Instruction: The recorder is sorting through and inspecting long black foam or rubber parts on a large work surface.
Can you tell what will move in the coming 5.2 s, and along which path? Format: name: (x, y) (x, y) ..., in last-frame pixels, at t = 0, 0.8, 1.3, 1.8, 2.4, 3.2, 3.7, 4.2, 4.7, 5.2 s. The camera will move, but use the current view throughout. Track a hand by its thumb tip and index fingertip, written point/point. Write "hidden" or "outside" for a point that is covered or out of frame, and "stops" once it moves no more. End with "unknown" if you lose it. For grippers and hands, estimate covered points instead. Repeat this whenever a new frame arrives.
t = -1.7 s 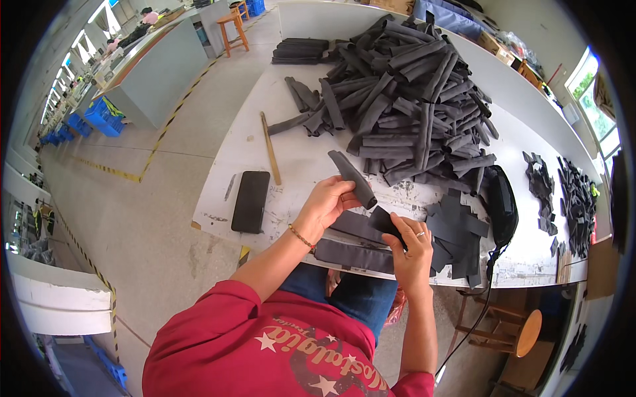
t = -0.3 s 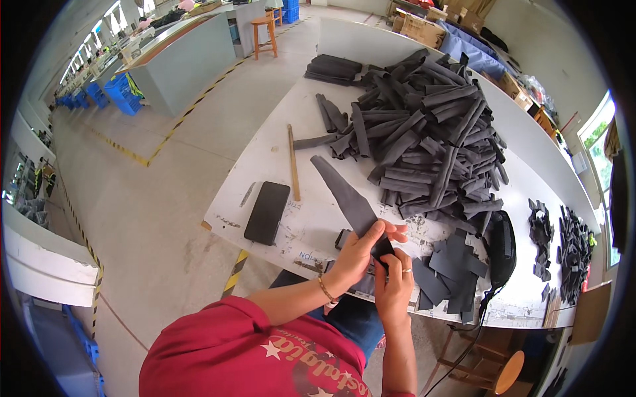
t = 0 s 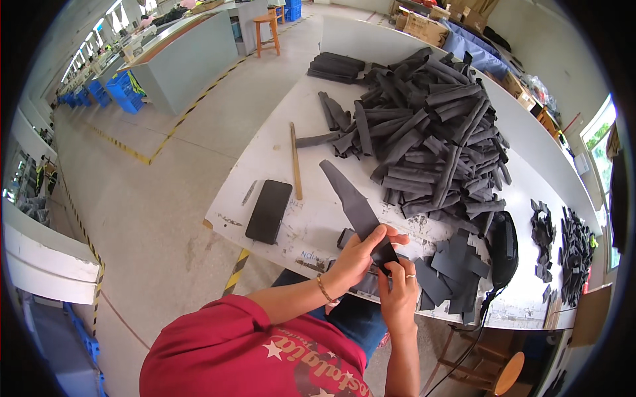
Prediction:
dark gray fabric sleeve: (357, 210) (356, 221) (354, 223) (358, 229) (359, 232) (365, 236) (372, 248) (377, 255) stops
dark gray fabric sleeve: (363, 127) (363, 127) (363, 127) (363, 127) (363, 127) (363, 127) (363, 127) (363, 127) (354, 132) (374, 193)
left hand: (381, 223)/(393, 229) (379, 230)/(394, 242) (383, 240)/(396, 249) (355, 196)/(362, 197) (354, 197)/(363, 208) (341, 193)/(353, 201) (346, 211)/(353, 221) (344, 248)/(336, 243) (355, 132)/(345, 132) (372, 190)/(375, 189)
right hand: (384, 272)/(390, 264) (386, 273)/(393, 273) (384, 272)/(388, 270) (379, 272)/(386, 270) (379, 271)/(385, 268) (405, 255)/(400, 259) (400, 272)/(406, 266) (400, 292)/(415, 284) (423, 293)/(423, 288) (439, 273)/(459, 258)

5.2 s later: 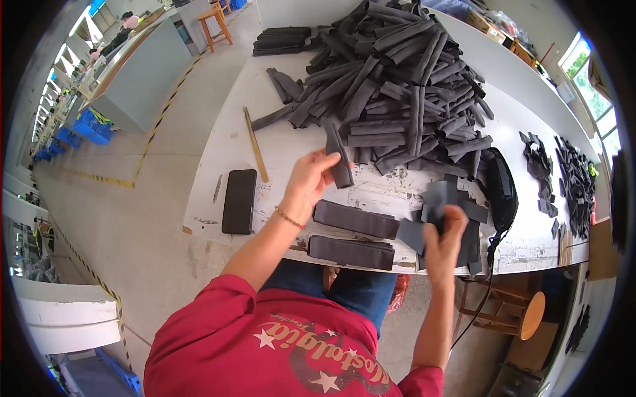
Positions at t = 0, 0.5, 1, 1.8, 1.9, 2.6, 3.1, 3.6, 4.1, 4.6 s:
dark gray fabric sleeve: (337, 156) (339, 173) (359, 181) (345, 161) (348, 162) (348, 150) (341, 155) (339, 157) (342, 154) (348, 161)
flat black insert strip: (435, 203) (396, 232) (390, 196) (382, 210) (384, 205) (389, 207) (386, 205) (389, 208) (391, 206) hidden
left hand: (336, 153)/(340, 152) (346, 167)/(353, 169) (371, 192)/(374, 184) (354, 161)/(356, 158) (356, 162)/(360, 159) (383, 166)/(389, 164) (371, 167)/(381, 170) (364, 157)/(376, 157) stops
right hand: (430, 228)/(448, 208) (407, 233)/(414, 231) (393, 222)/(388, 206) (390, 227)/(394, 203) (393, 221)/(394, 199) (381, 212)/(395, 194) (381, 217)/(387, 208) (388, 222)/(398, 207) (387, 220)/(396, 213) (394, 215)/(402, 212)

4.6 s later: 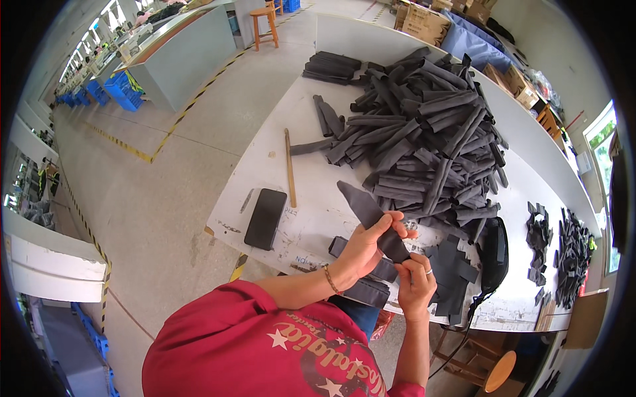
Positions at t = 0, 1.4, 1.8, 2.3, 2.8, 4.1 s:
dark gray fabric sleeve: (375, 219) (374, 216) (378, 226) (356, 290) stops
dark gray fabric sleeve: (399, 195) (399, 195) (399, 195) (399, 195) (399, 195) (379, 191)
left hand: (386, 214)/(400, 216) (386, 209)/(403, 209) (377, 209)/(392, 208) (340, 288)/(344, 275) (346, 289)/(360, 269) (378, 203)/(374, 196)
right hand: (398, 266)/(406, 265) (406, 254)/(410, 256) (414, 253)/(412, 258) (382, 298)/(386, 300) (392, 290)/(399, 289) (395, 272)/(413, 265)

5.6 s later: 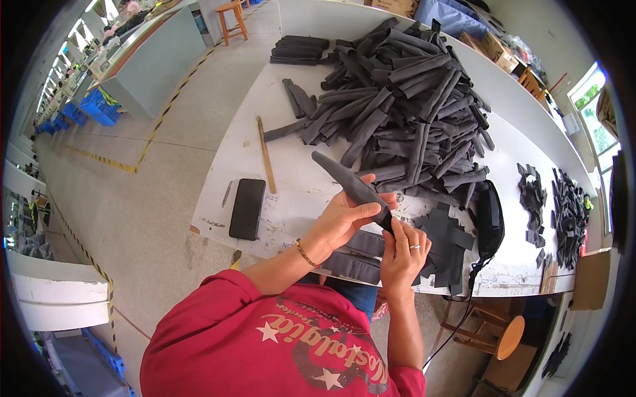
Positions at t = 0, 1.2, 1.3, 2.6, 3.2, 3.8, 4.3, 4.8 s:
dark gray fabric sleeve: (353, 186) (346, 186) (349, 190) (329, 191) (327, 188) (331, 186) (338, 194) (338, 192)
flat black insert strip: (387, 222) (380, 226) (380, 227) (361, 225) (365, 229) (371, 233) hidden hidden
left hand: (374, 199)/(374, 175) (365, 194)/(368, 177) (365, 193)/(368, 180) (360, 196)/(366, 201) (367, 205)/(375, 216) (364, 193)/(376, 203) (360, 187)/(377, 189) (365, 197)/(381, 199)
right hand: (389, 233)/(396, 219) (385, 239)/(391, 224) (385, 239)/(390, 225) (359, 232)/(362, 227) (364, 239)/(368, 233) (369, 238)/(377, 233) (380, 237)/(387, 236) (375, 236)/(381, 233)

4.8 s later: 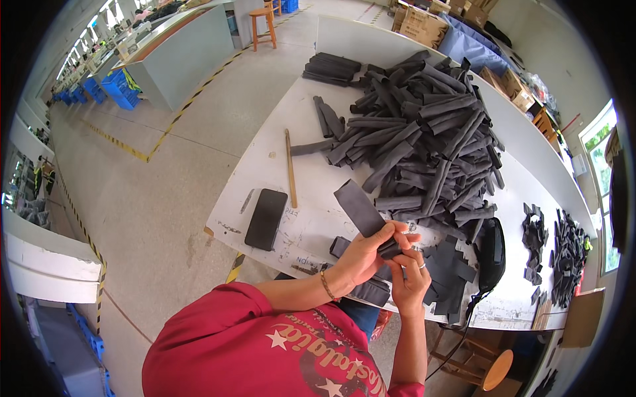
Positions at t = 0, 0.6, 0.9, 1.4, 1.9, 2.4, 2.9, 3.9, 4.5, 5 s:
dark gray fabric sleeve: (367, 217) (370, 216) (369, 237) (370, 260) stops
dark gray fabric sleeve: (399, 202) (399, 202) (399, 202) (399, 202) (397, 202) (387, 214) (384, 207) (385, 209) (388, 217) (379, 213)
flat black insert strip: hidden hidden hidden hidden hidden (438, 269) (409, 265) (406, 262) (406, 251) (391, 265)
left hand: (388, 224)/(402, 228) (381, 209)/(401, 213) (347, 205)/(356, 207) (354, 231)/(350, 222) (399, 203)/(398, 199) (385, 213)/(390, 215) (389, 218)/(392, 204) (389, 216)/(392, 211) (391, 225)/(394, 211) (396, 221)/(406, 228)
right hand: (390, 261)/(397, 259) (408, 243)/(397, 240) (399, 254)/(400, 257) (396, 268)/(404, 267) (408, 293)/(413, 284) (436, 282)/(437, 279) (397, 278)/(419, 272) (397, 270)/(412, 259) (407, 262)/(416, 254) (381, 263)/(400, 250)

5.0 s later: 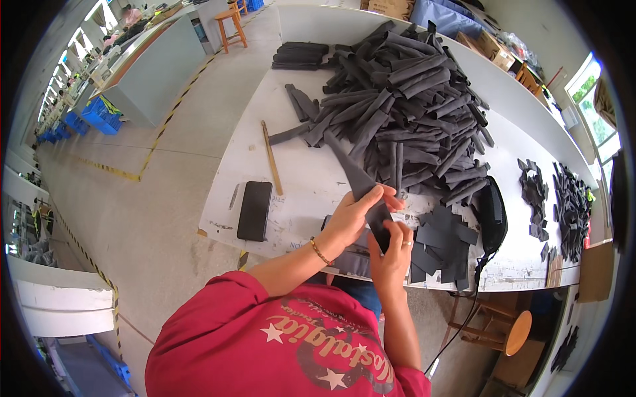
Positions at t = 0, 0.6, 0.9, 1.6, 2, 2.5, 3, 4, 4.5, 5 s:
dark gray fabric sleeve: (360, 184) (354, 182) (362, 188) (357, 189) (353, 184) (359, 200) (356, 262) stops
dark gray fabric sleeve: (396, 169) (396, 169) (396, 169) (396, 169) (396, 169) (396, 169) (396, 169) (378, 182) (364, 186) (368, 191)
flat black insert strip: hidden hidden hidden hidden hidden hidden hidden (441, 227) (402, 239) (392, 224)
left hand: (379, 189)/(392, 195) (383, 203)/(394, 208) (366, 174)/(381, 172) (372, 190)/(388, 193) (366, 180)/(385, 181) (354, 182)/(375, 180) (336, 244)/(335, 239) (381, 190)/(380, 185) (374, 186)/(373, 186) (375, 193)/(376, 191)
right hand: (374, 236)/(389, 219) (376, 234)/(384, 228) (386, 236)/(391, 233) (386, 231)/(392, 228) (379, 223)/(386, 218) (403, 220)/(399, 221) (383, 268)/(391, 265) (430, 246)/(437, 245) (394, 254)/(410, 239) (401, 239)/(404, 227)

